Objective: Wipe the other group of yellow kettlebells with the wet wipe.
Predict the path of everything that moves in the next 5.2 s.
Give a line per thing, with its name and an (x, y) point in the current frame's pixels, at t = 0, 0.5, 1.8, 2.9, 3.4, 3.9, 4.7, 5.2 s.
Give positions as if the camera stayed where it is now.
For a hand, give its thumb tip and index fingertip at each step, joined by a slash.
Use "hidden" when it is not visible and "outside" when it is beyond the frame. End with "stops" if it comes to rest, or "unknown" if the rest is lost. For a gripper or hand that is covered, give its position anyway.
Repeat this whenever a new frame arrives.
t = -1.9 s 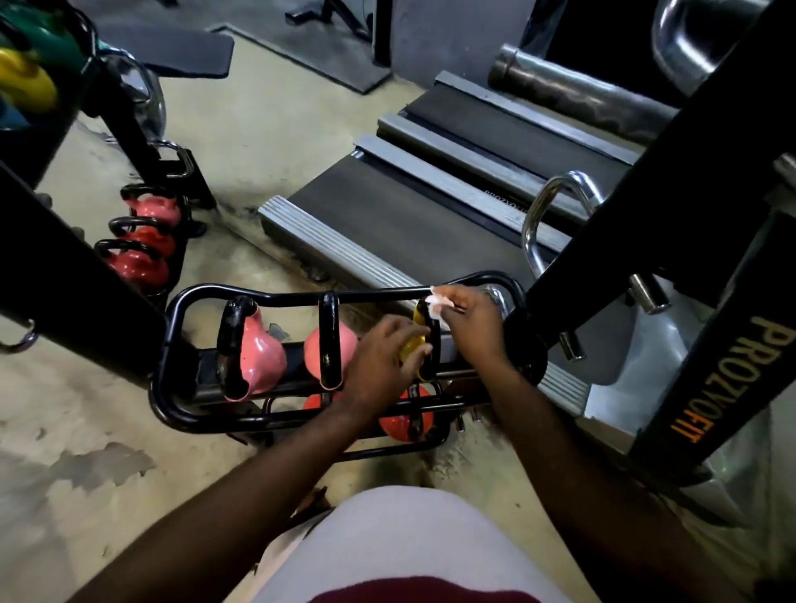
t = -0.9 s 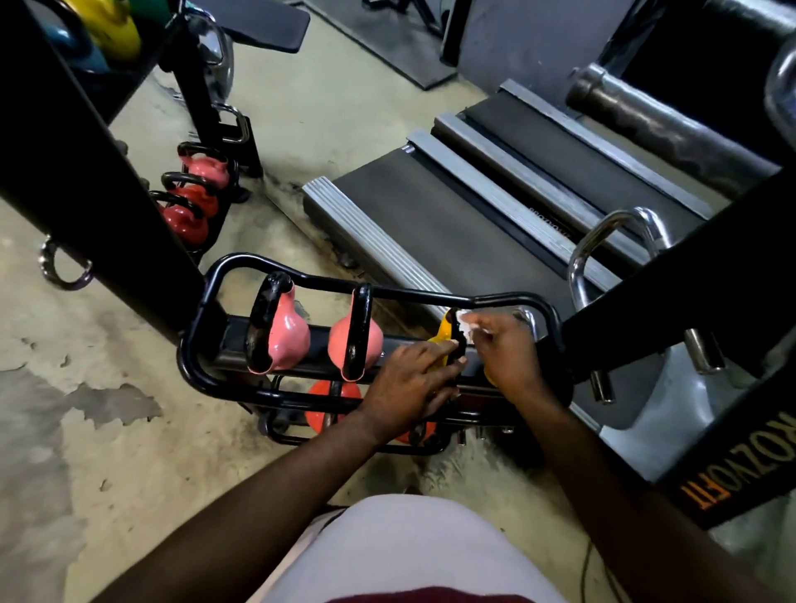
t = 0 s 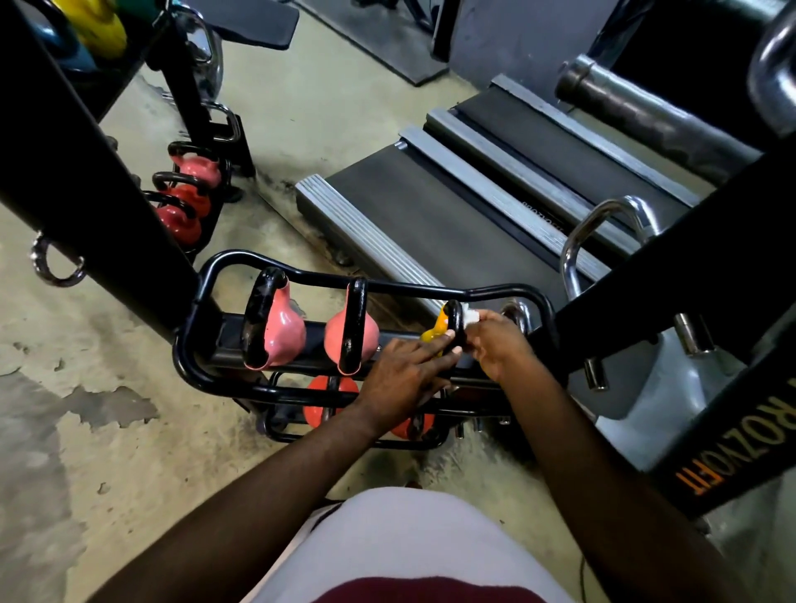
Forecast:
white wet wipe: (470, 317) (449, 299) (469, 338) (451, 325) (452, 350) (441, 344) (457, 369) (464, 360)
left hand: (443, 385)/(456, 353) (439, 385)/(457, 351) (458, 308)/(454, 304) (469, 301)/(454, 303) (472, 312)/(456, 304) (465, 313)/(458, 301) (477, 320)/(462, 301) (480, 320)/(461, 302)
right hand: (466, 337)/(461, 322) (458, 305)/(441, 300) (457, 352)/(446, 342) (453, 340)/(451, 335) (444, 361)/(446, 354) (459, 343)/(451, 344) (459, 367)/(464, 355) (462, 358)/(459, 343)

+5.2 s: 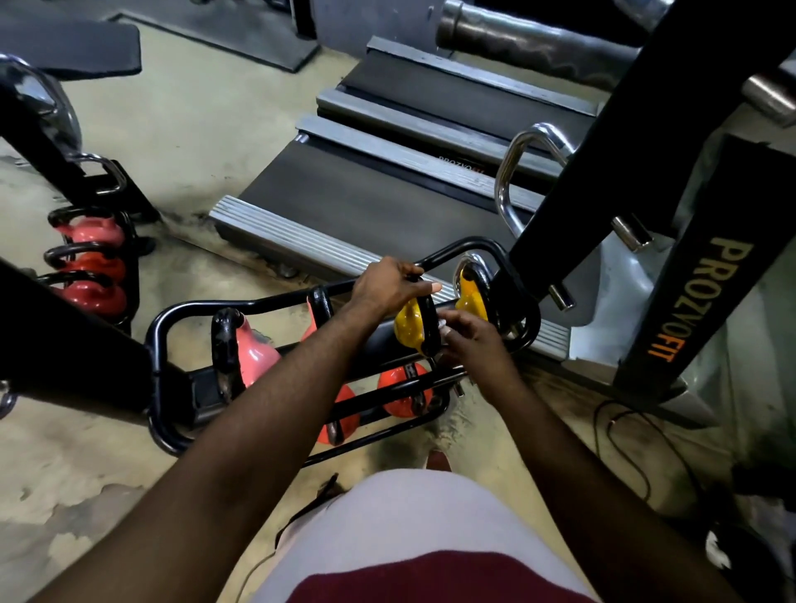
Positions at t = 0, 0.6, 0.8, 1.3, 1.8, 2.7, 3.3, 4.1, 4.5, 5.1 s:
white wet wipe: (443, 327) (425, 320) (423, 332) (434, 348) (441, 316) (494, 324) (495, 337) (499, 293) (495, 318) (500, 293)
left hand: (444, 285)/(420, 274) (442, 283)/(421, 271) (439, 283)/(417, 272) (440, 282)/(418, 271) (441, 288)/(421, 274) (501, 280)/(485, 278) (494, 277)/(480, 270) (497, 279)/(478, 275) (496, 275)/(480, 268) (497, 277)/(483, 270)
right hand: (441, 326)/(432, 313) (429, 353)/(411, 332) (416, 359)/(410, 352) (439, 352)/(443, 347) (442, 326)/(429, 316) (493, 340)/(494, 335) (501, 346)/(498, 337) (496, 296)/(490, 287) (494, 339)/(488, 326) (503, 296)/(496, 294)

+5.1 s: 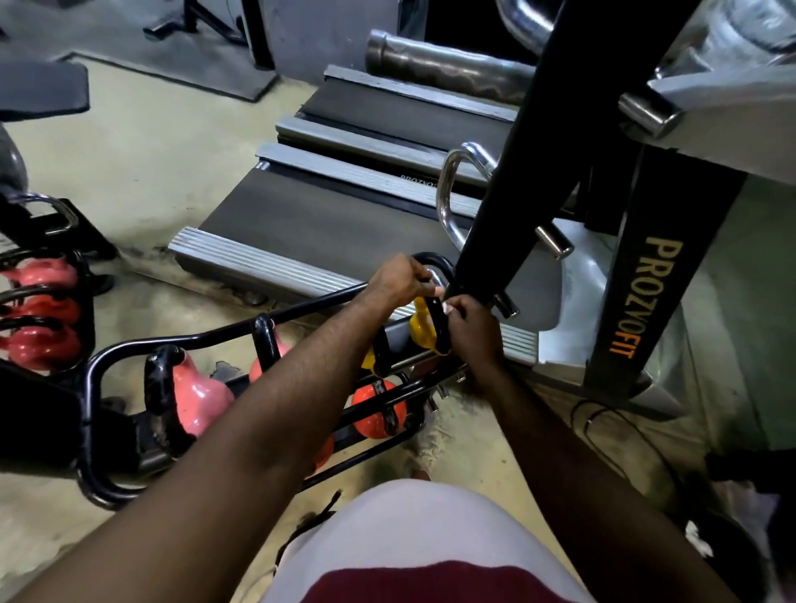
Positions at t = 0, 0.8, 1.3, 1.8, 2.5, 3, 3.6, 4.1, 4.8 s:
white wet wipe: (446, 307) (449, 323) (431, 298) (424, 298) (409, 285) (444, 300) (427, 286) (414, 275) (443, 294)
left hand: (442, 292)/(429, 286) (440, 292)/(433, 287) (443, 379)/(453, 364) (440, 363)/(451, 347) (450, 344)/(450, 332) (446, 352)/(449, 336) (445, 370)/(455, 339) (446, 354)/(449, 339) (423, 276)/(427, 252)
right hand: (450, 310)/(444, 308) (447, 334)/(450, 314) (449, 301)/(440, 298) (444, 309)/(432, 304) (419, 283)/(413, 280) (450, 312)/(440, 309) (406, 293)/(411, 294) (422, 281)/(414, 275) (439, 306)/(430, 308)

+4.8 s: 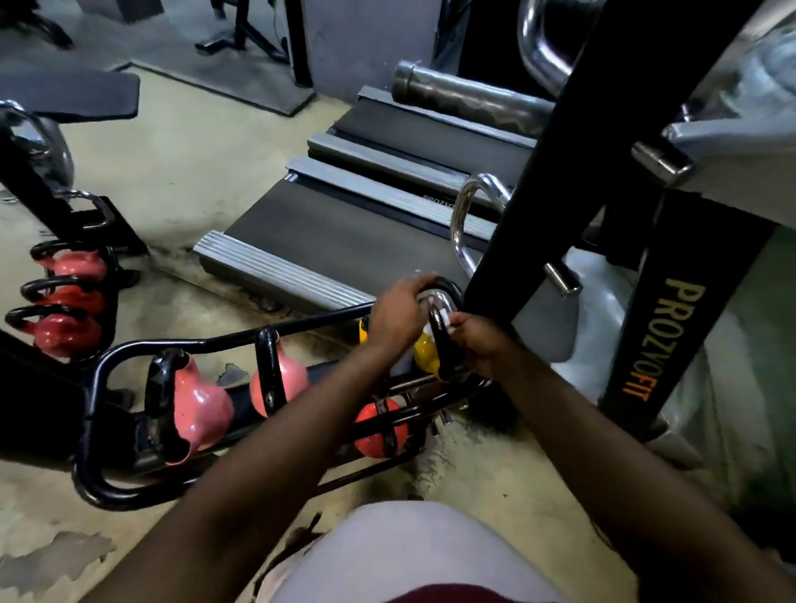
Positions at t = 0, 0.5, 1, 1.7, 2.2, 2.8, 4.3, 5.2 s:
white wet wipe: (448, 321) (433, 330) (445, 344) (439, 347) (443, 361) (448, 329) (458, 363) (459, 347)
left hand: (429, 301)/(435, 277) (438, 313)/(437, 306) (439, 313)/(437, 307) (447, 317)/(439, 312) (447, 319)/(436, 308) (447, 318)/(437, 309) (448, 322)/(439, 313) (446, 320)/(435, 316)
right hand: (444, 333)/(434, 333) (439, 348)/(436, 343) (452, 360)/(451, 347) (442, 365)/(446, 352) (444, 376)/(449, 375) (453, 331)/(454, 330) (464, 360)/(473, 346) (454, 344)/(454, 347)

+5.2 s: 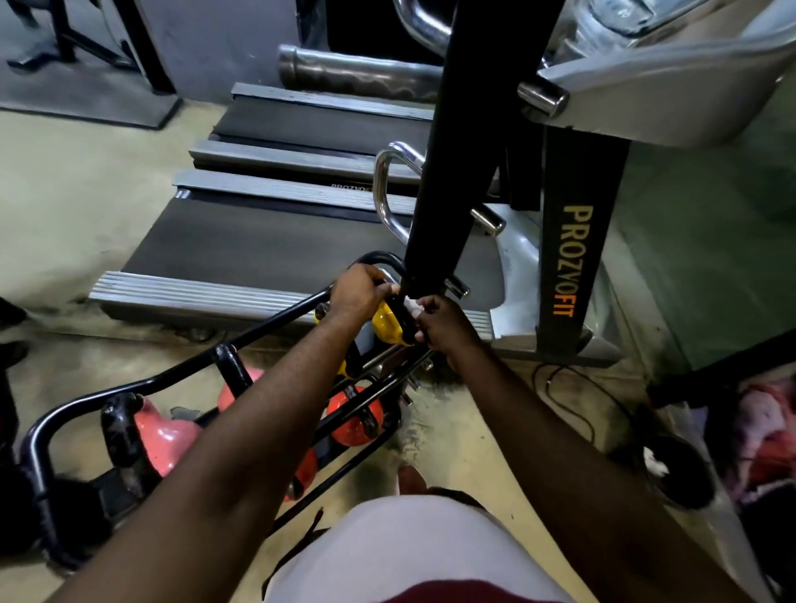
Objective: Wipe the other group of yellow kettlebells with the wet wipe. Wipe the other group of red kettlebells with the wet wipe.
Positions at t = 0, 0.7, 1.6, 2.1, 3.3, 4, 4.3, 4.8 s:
white wet wipe: (414, 307) (365, 463) (286, 491) (287, 496) (280, 491) (302, 485) (281, 481) (287, 478)
left hand: (396, 285)/(385, 285) (332, 508)/(332, 482) (272, 456)/(269, 445) (275, 458)/(269, 445) (275, 457)/(270, 444) (275, 456)/(269, 444) (272, 457)/(269, 445) (269, 479)/(267, 464)
right hand: (410, 305)/(410, 309) (374, 458)/(374, 456) (293, 499)/(284, 489) (292, 500)/(296, 501) (282, 482)/(282, 479) (302, 488)/(297, 483) (281, 484)/(278, 476) (292, 483)/(288, 474)

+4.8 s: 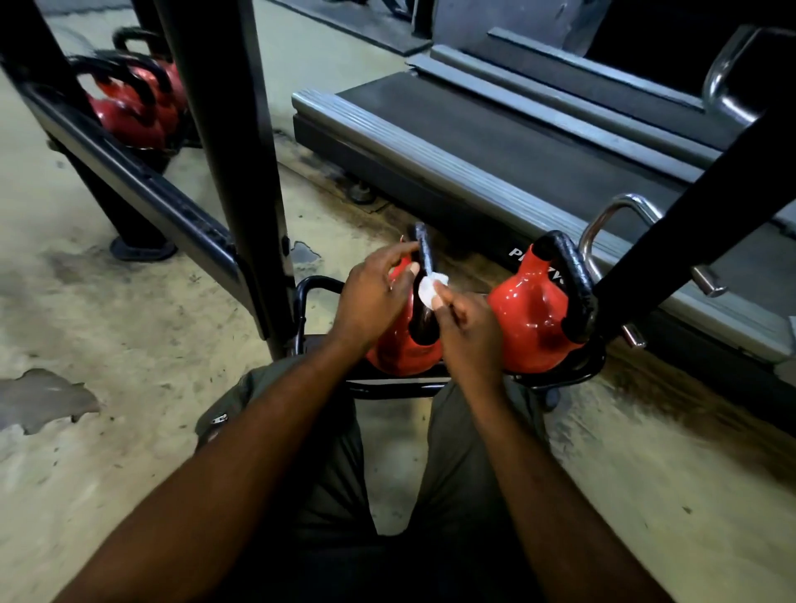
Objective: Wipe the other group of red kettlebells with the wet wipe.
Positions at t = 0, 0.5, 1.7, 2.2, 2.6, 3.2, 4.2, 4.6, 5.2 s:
white wet wipe: (432, 290) (412, 264) (402, 225) (401, 237) (403, 252) (430, 255) (440, 280) stops
left hand: (410, 266)/(418, 243) (414, 297)/(411, 285) (433, 294)/(428, 275) (431, 316)/(431, 288) (430, 322)/(430, 291) (428, 327)/(431, 297) (423, 353)/(430, 315) (428, 370)/(434, 334) (404, 273)/(412, 257)
right hand: (436, 301)/(434, 288) (412, 268)/(415, 263) (402, 226)/(408, 225) (404, 235)/(404, 233) (399, 247)/(401, 244) (431, 259)/(433, 259) (441, 284)/(444, 283) (402, 275)/(401, 271) (440, 291)/(442, 286)

